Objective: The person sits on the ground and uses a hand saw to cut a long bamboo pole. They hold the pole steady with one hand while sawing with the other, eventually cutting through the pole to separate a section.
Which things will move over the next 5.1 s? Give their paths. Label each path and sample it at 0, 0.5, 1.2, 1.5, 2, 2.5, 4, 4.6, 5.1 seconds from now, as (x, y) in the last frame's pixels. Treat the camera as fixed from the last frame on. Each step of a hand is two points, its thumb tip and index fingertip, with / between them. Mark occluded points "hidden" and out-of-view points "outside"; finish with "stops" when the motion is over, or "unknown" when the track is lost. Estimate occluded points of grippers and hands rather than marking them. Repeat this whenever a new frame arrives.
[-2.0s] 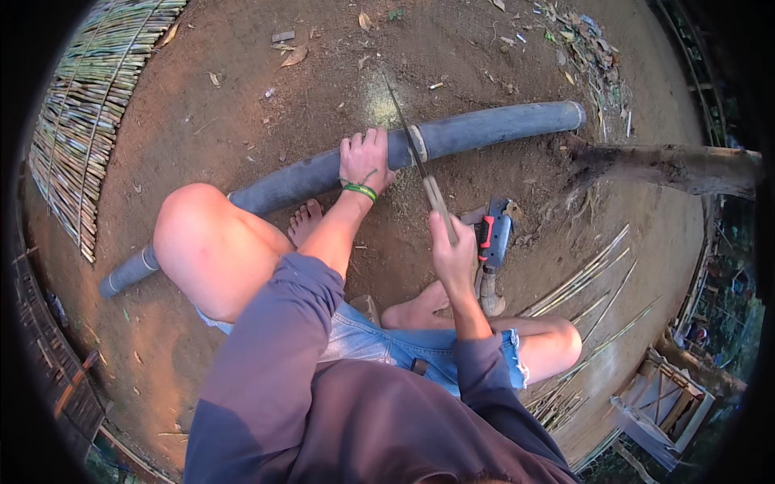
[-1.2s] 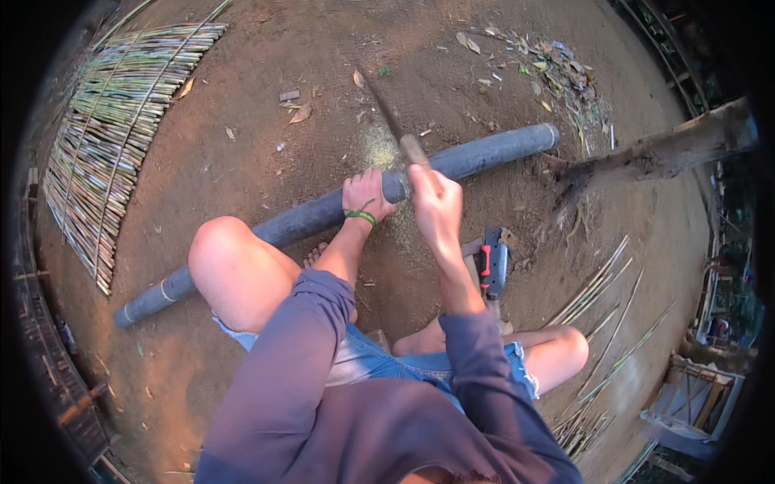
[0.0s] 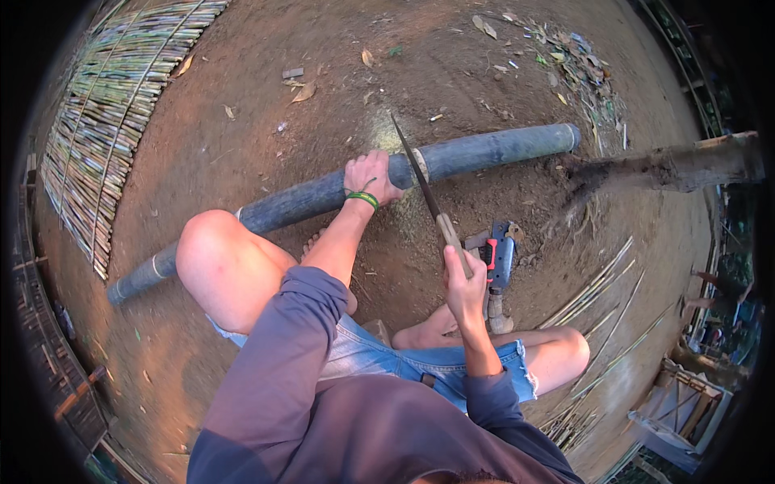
long bamboo pole: (321, 195) (326, 190) (321, 190) (323, 186) (319, 187) (321, 185) (323, 175) (315, 189) (320, 186)
wooden-handled hand saw: (430, 201) (420, 162) (420, 183) (419, 163) (430, 198) (413, 149) (413, 136) (408, 141) (411, 148)
right hand: (446, 239)/(442, 254) (437, 211)/(436, 224) (439, 230)/(435, 241) (438, 203)/(437, 216) (444, 253)/(442, 264) (430, 180)/(429, 196) (427, 178)/(427, 191) (421, 176)/(420, 191) (424, 184)/(422, 199)

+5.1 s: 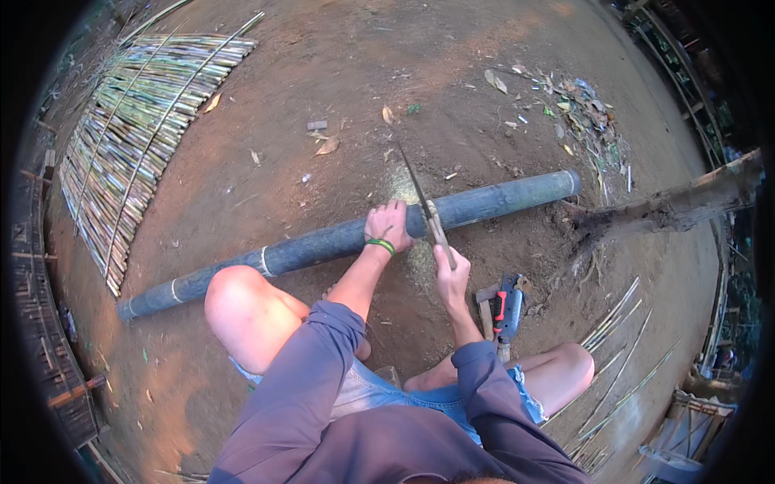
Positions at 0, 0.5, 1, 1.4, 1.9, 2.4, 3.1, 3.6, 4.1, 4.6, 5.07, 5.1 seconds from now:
wooden-handled hand saw: (425, 208) (420, 202) (431, 148) (444, 229) (446, 259) (429, 215) (435, 234) (475, 221) (446, 274) (436, 237) (445, 262) (445, 261)
right hand: (437, 243)/(435, 255) (433, 240)/(431, 255) (440, 187)/(437, 206) (461, 270)/(460, 292) (461, 301)/(458, 315) (442, 257)/(441, 269) (441, 279)/(438, 286) (486, 275)/(477, 297) (461, 317)/(457, 333) (450, 278)/(447, 293) (454, 300)/(451, 306) (459, 302)/(455, 309)

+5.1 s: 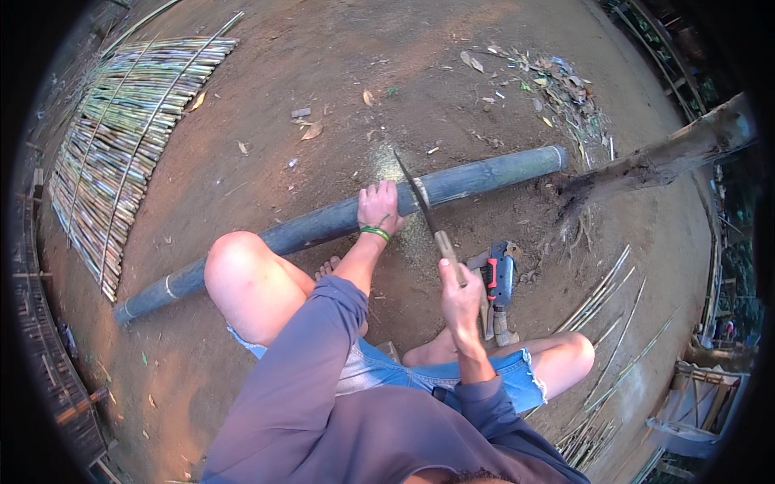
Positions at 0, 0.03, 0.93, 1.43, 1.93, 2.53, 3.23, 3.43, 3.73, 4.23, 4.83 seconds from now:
long bamboo pole: (329, 223) (328, 222) (322, 213) (310, 211) (309, 219) (296, 224) stops
wooden-handled hand saw: (430, 220) (430, 217) (607, 216) (560, 340) (557, 296) stops
wooden-handled hatchet: (480, 266) (480, 266) (480, 266) (480, 266) (500, 278) (471, 289) (519, 166) (390, 226) (475, 128) (476, 165) (424, 200)
left hand: (396, 213)/(391, 188) (396, 213)/(391, 188) (388, 167)/(365, 181) (384, 206)/(359, 179) (378, 215)/(361, 182) (358, 226)/(344, 194) (364, 222)/(345, 193) (362, 220)/(345, 191) (361, 222)/(343, 194) (358, 223)/(342, 197) (360, 221)/(347, 193)
right hand: (443, 261)/(441, 270) (448, 262)/(445, 272) (608, 310)/(593, 314) (535, 365)/(538, 368) (476, 306)/(489, 301) (486, 300)/(492, 289) (471, 187)/(474, 185) (401, 238)/(410, 237) (439, 167)/(435, 161) (445, 193)/(445, 192) (426, 215)/(431, 221)

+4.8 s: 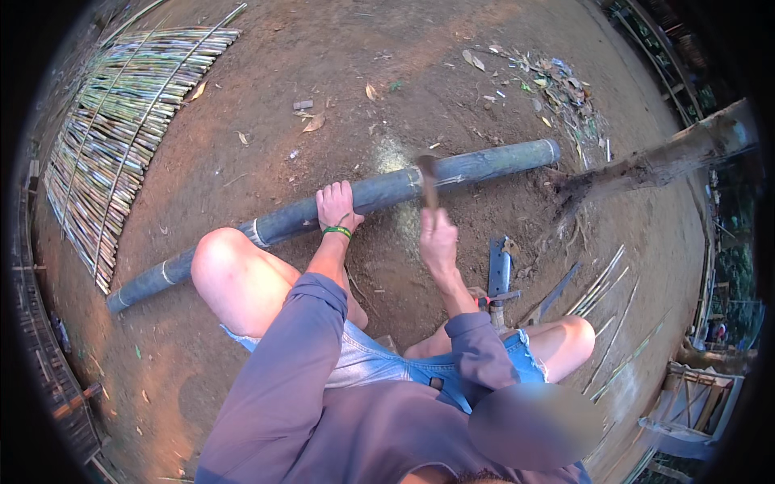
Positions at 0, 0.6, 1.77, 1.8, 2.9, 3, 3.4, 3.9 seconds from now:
long bamboo pole: (298, 217) (303, 204) (300, 207) (300, 205) (298, 215) (299, 215) (294, 219) (281, 230)
wooden-handled hatchet: (430, 191) (454, 211) (411, 175) (413, 172) (453, 226) (469, 221) (477, 248) (477, 248)
left hand: (359, 215)/(347, 186) (370, 207)/(363, 175) (364, 203)/(355, 171) (362, 202)/(354, 170) (359, 215)/(348, 184) (360, 217)/(349, 184) (356, 215)/(346, 186) (359, 223)/(352, 190)
right hand: (428, 208)/(432, 214) (443, 234)/(434, 251) (410, 201)/(414, 213) (411, 202)/(414, 215) (438, 243)/(448, 252) (453, 238)/(471, 243) (480, 139)/(487, 168) (494, 155)/(499, 165)

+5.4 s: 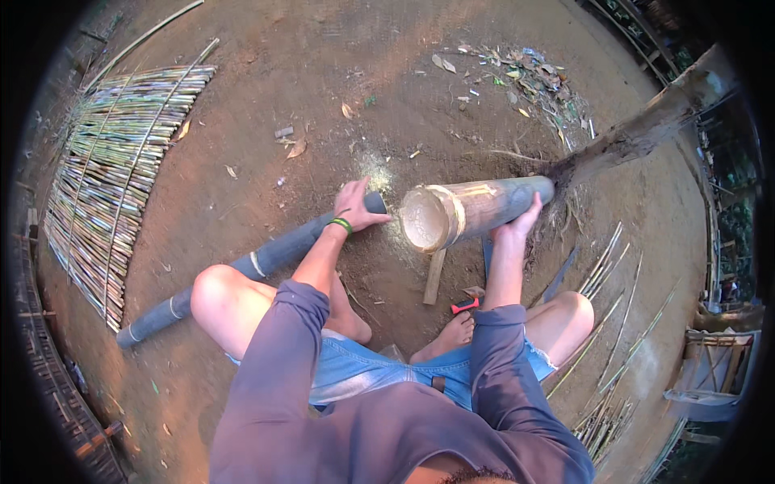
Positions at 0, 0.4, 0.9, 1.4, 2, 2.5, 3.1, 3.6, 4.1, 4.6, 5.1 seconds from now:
short bamboo section: (482, 207) (442, 177) (387, 94) (342, 197) (293, 225) (293, 234) (292, 230) (294, 223) stops
broad-bladed machete: (488, 254) (488, 254) (488, 254) (492, 269) (515, 221) (392, 234) (379, 222) (396, 209) (387, 240) (377, 234) (387, 239)
left hand: (384, 218)/(366, 173) (464, 213)/(458, 153) (404, 136)/(405, 75) (348, 212)/(351, 170) (346, 232)/(337, 190) (352, 238)/(348, 201) (351, 235)/(344, 199) (354, 230)/(352, 194) (361, 225)/(353, 189) stops
right hand: (537, 191)/(512, 180) (453, 185)/(407, 187) (541, 238)/(537, 240) (488, 308)/(501, 298) (500, 256)/(498, 266) (392, 262)/(393, 276) (386, 257)/(389, 256) (392, 243)/(395, 241) (392, 283)/(392, 280) (379, 260)/(385, 262) (390, 282)/(391, 278)

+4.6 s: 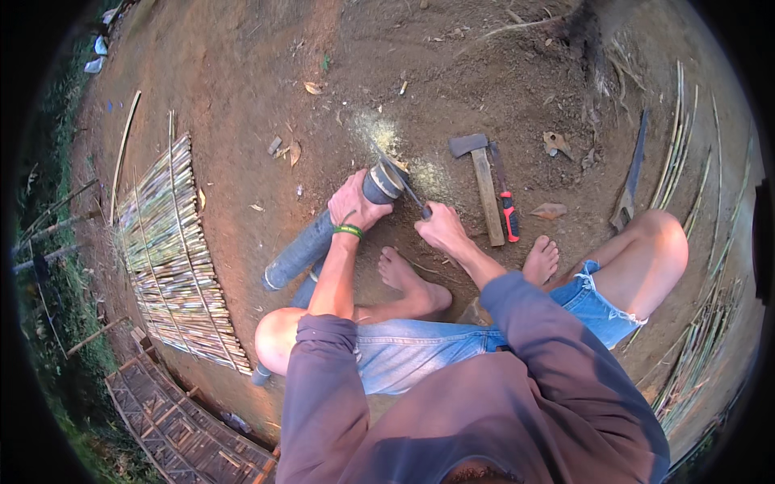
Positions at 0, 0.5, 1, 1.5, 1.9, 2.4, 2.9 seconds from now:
short bamboo section: (320, 234) (322, 234) (319, 233) (320, 235) (326, 230) (339, 251) (363, 251)
broad-bladed machete: (409, 194) (417, 198) (395, 169) (414, 192) (401, 167) (466, 147) (522, 134)
left hand: (386, 205)/(365, 170) (384, 200)/(361, 167) (387, 207)/(367, 171) (386, 203)/(365, 169) (392, 208)/(370, 174) (400, 221)/(389, 188) (403, 225)/(377, 188)
right hand: (421, 224)/(429, 220) (437, 249)/(440, 239) (409, 207)/(417, 200) (430, 240)/(434, 231) (414, 197)/(421, 192) (466, 186)/(479, 180) (521, 169)/(541, 158)

